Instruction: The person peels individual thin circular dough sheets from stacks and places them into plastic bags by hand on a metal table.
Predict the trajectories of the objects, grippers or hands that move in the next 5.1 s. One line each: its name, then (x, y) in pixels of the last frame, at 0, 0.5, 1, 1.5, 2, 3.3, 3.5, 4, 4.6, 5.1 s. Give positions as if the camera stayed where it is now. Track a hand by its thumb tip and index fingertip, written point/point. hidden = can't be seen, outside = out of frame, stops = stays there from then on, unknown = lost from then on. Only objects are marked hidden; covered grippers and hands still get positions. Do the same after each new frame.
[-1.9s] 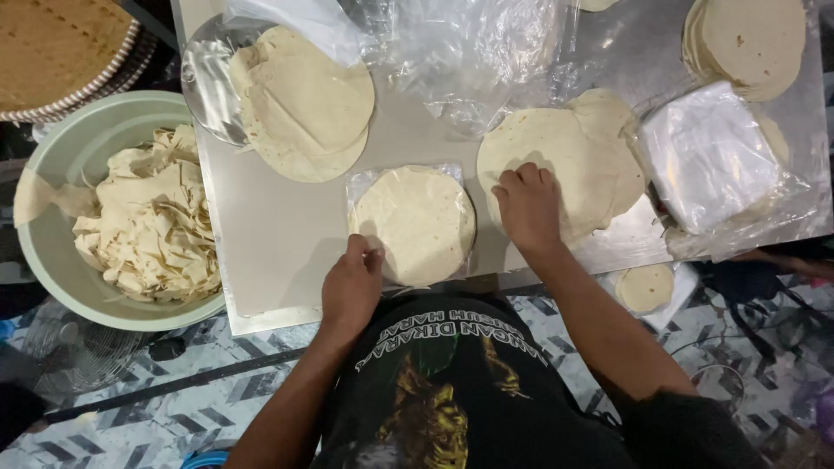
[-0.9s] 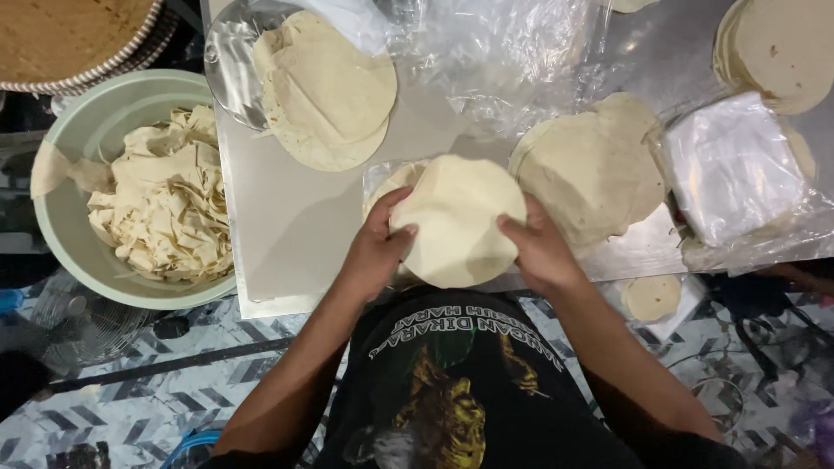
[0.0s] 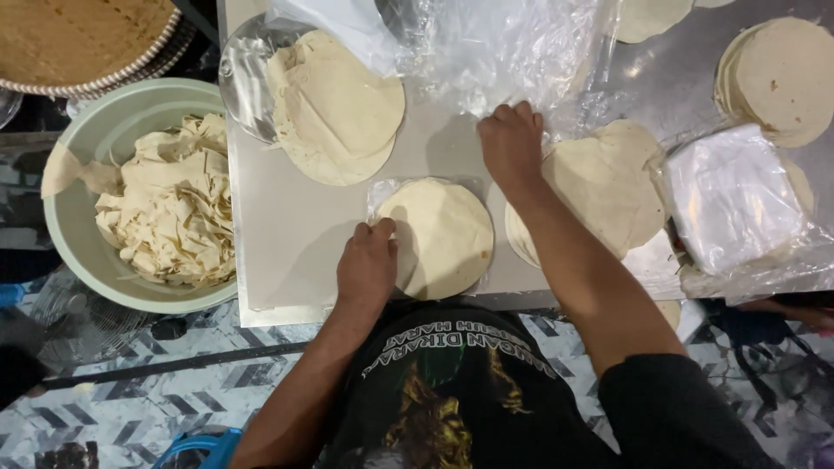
thin round dough sheet: (581, 198) (581, 198) (581, 198) (581, 198) (581, 198) (581, 198) (581, 198) (586, 187) (613, 189) (611, 177)
clear plastic sheet: (495, 85) (497, 97) (466, 177) (453, 191) (492, 175) (442, 219) (443, 225) (455, 222) stops
left hand: (393, 245)/(390, 230) (421, 217)/(421, 206) (442, 227)/(411, 177) (365, 143)/(371, 138) (328, 82)/(299, 60) (391, 223)/(375, 205) (392, 230)/(393, 215) (399, 240)/(397, 212) (405, 245)/(403, 219) (425, 228)/(436, 210)
right hand: (478, 126)/(486, 132) (490, 145)/(497, 109) (554, 101)/(537, 115) (555, 139)/(540, 128) (585, 142)/(562, 134) (476, 213)/(497, 201) (478, 229)/(492, 221) (518, 214)/(541, 201) (648, 192)/(641, 197) (573, 204)/(571, 187)

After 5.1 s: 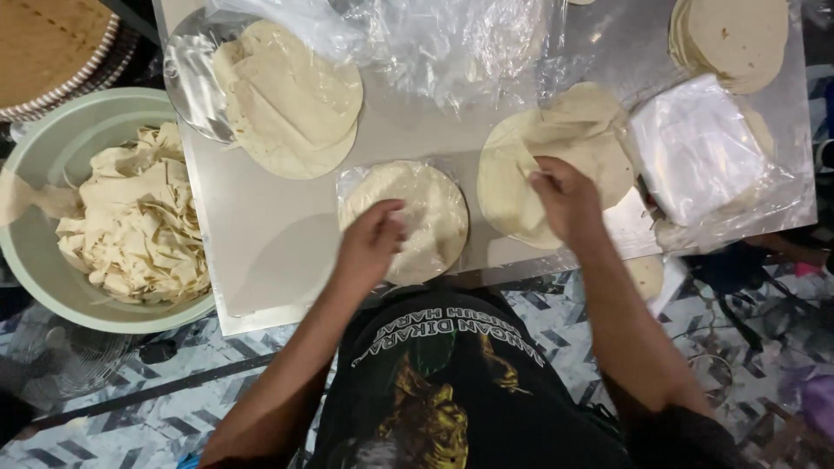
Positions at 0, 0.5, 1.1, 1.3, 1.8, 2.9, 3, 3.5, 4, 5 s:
thin round dough sheet: (567, 150) (559, 172) (625, 193) (464, 228) (406, 226) stops
clear plastic sheet: hidden hidden hidden hidden hidden (438, 120) (426, 142) (408, 216) stops
left hand: (392, 223)/(400, 204) (500, 170)/(498, 182) (449, 175)/(462, 182) (397, 213)/(412, 211) (372, 236)/(359, 223) (392, 225)/(344, 183) (404, 228)/(335, 157) (392, 208)/(382, 200) (307, 197)/(361, 196) (375, 239)/(364, 214)
right hand: (537, 182)/(533, 166) (604, 178)/(595, 175) (670, 199)/(687, 167) (532, 204)/(540, 184) (453, 213)/(453, 203) (449, 119)/(448, 119) (446, 134)/(450, 144) (436, 166)/(437, 176) (412, 212)/(428, 208) (443, 158)/(456, 149)

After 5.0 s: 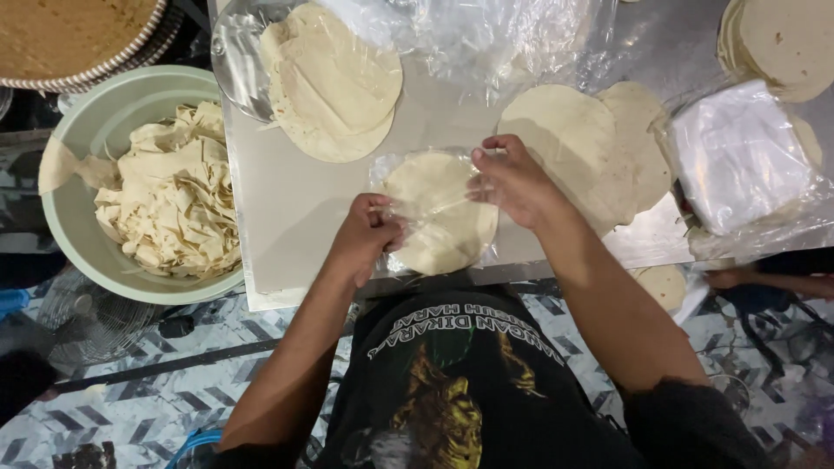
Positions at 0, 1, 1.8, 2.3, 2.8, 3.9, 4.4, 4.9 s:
thin round dough sheet: (558, 141) (553, 143) (445, 212) (430, 215) stops
clear plastic sheet: hidden hidden hidden hidden (424, 42) (434, 153) (481, 135) (444, 160)
left hand: (400, 227)/(390, 202) (394, 245)/(388, 201) (393, 225)/(387, 193) (392, 229)/(390, 199) (405, 240)/(391, 206) (361, 150)/(371, 150) (359, 140)/(352, 108) (414, 182)/(395, 197)
right hand: (476, 150)/(489, 142) (504, 184)/(517, 166) (497, 198)/(491, 173) (463, 215)/(480, 196) (405, 103)/(394, 78) (500, 132)/(467, 150) (491, 165)/(474, 154) (502, 153)/(485, 153)

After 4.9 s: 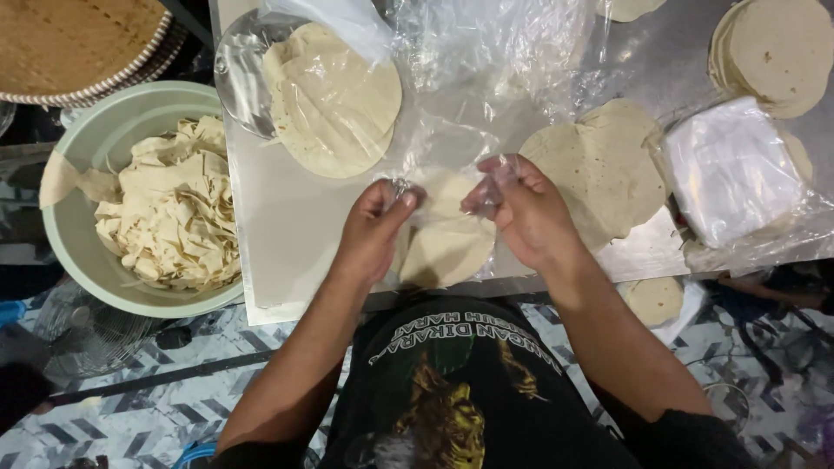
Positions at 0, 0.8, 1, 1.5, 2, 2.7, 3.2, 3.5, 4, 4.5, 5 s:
thin round dough sheet: (582, 180) (582, 180) (582, 180) (582, 180) (580, 181) (582, 179) (630, 176) (473, 213) (427, 227) stops
clear plastic sheet: (446, 176) (437, 187) (435, 204) (434, 221) (437, 218) (437, 218) (437, 218) hidden hidden hidden hidden
clear plastic sheet: (332, 104) (332, 104) (332, 104) (332, 104) (332, 104) (332, 104) (332, 104) (332, 104) (332, 104) (326, 107) (397, 191)
left hand: (417, 196)/(398, 211) (394, 194)/(382, 208) (400, 205)/(380, 215) (394, 240)/(383, 239) (393, 238)/(396, 216) (445, 247)/(454, 212) (444, 234)/(437, 203) (405, 221)/(414, 198) (386, 229)/(383, 210) (317, 139)/(319, 136) (371, 214)/(371, 200)
right hand: (501, 167)/(485, 167) (483, 164)/(482, 171) (479, 195)/(494, 179) (475, 231)/(474, 229) (519, 207)/(533, 213) (559, 206)/(553, 202) (687, 176)/(685, 175) (546, 199)/(515, 192) (476, 217)/(481, 199) (481, 214)/(481, 216) (409, 171)/(402, 166)

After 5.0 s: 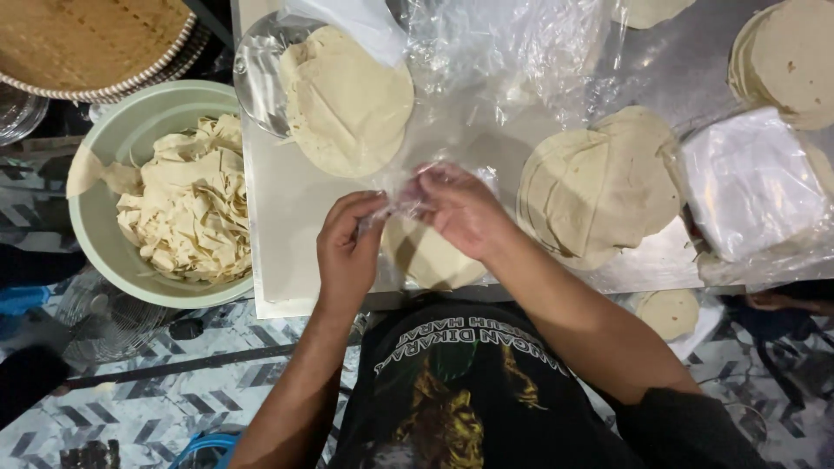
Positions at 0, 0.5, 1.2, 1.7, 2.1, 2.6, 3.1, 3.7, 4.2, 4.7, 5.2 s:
thin round dough sheet with brown spots: (581, 189) (581, 189) (584, 194) (589, 194) (594, 186) (538, 206) (437, 222) stops
clear plastic sheet: (410, 193) (438, 221) (443, 224) (439, 222) (439, 222) (439, 222) hidden hidden hidden hidden hidden
clear plastic sheet: hidden hidden hidden hidden hidden hidden hidden (473, 48) (426, 135) (441, 195) (422, 225)
left hand: (384, 215)/(385, 201) (389, 207)/(382, 196) (408, 254)/(404, 238) (402, 254)/(388, 218) (463, 295)/(455, 257) (427, 266)/(439, 276) (390, 232)/(389, 222) (463, 254)/(453, 208) (402, 190)/(375, 134) (415, 195)/(414, 195) (383, 208)/(375, 215)
right hand: (423, 174)/(416, 168) (469, 201)/(478, 193) (524, 233)/(533, 233) (619, 204)/(612, 202) (626, 200)/(637, 200) (570, 199)/(566, 175) (485, 223)/(488, 203) (439, 108)/(440, 104) (496, 133)/(482, 145) (446, 201)/(471, 172) (468, 195)/(416, 247)

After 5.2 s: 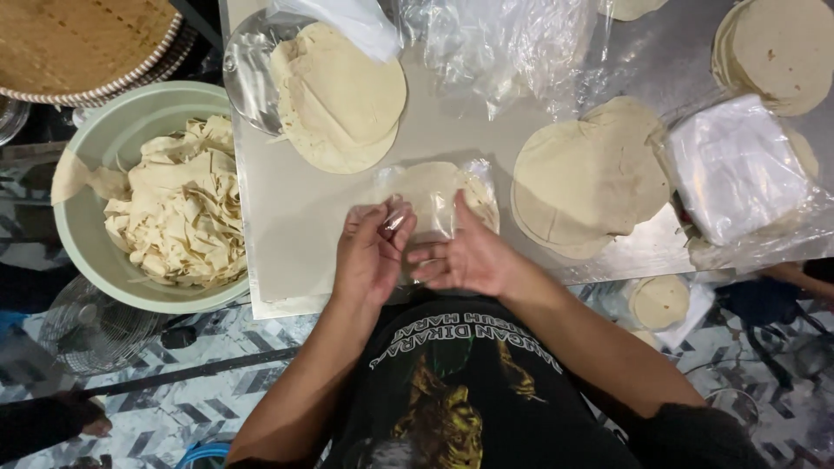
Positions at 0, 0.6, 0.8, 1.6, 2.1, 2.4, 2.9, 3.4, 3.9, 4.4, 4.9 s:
thin round dough sheet: (577, 182) (577, 182) (577, 182) (577, 182) (577, 177) (579, 177) (567, 190) (562, 195) (574, 190) (655, 236) (471, 226)
thin round dough sheet: hidden hidden hidden hidden hidden hidden hidden hidden hidden (536, 199) (530, 149)
clear plastic sheet: (424, 221) (428, 206) (427, 214) (439, 218) (440, 211) (440, 211) (440, 211) (440, 211) (440, 211) (440, 211) hidden
left hand: (382, 206)/(374, 212) (389, 220)/(369, 208) (390, 222)/(379, 214) (397, 268)/(386, 259) (420, 245)/(417, 235) (457, 250)/(459, 212) (517, 195)/(516, 196) (502, 197)/(495, 208) (520, 199)/(502, 214) (490, 165)/(476, 175) (361, 191)/(392, 210)
right hand: (466, 191)/(415, 245) (490, 153)/(471, 181) (455, 196)/(480, 173) (473, 223)/(481, 224) (542, 205)/(543, 206) (637, 175)/(626, 181) (540, 224)/(531, 229) (517, 237)/(522, 234) (517, 230)/(524, 223) (726, 240)/(711, 230) (522, 220)/(531, 185)

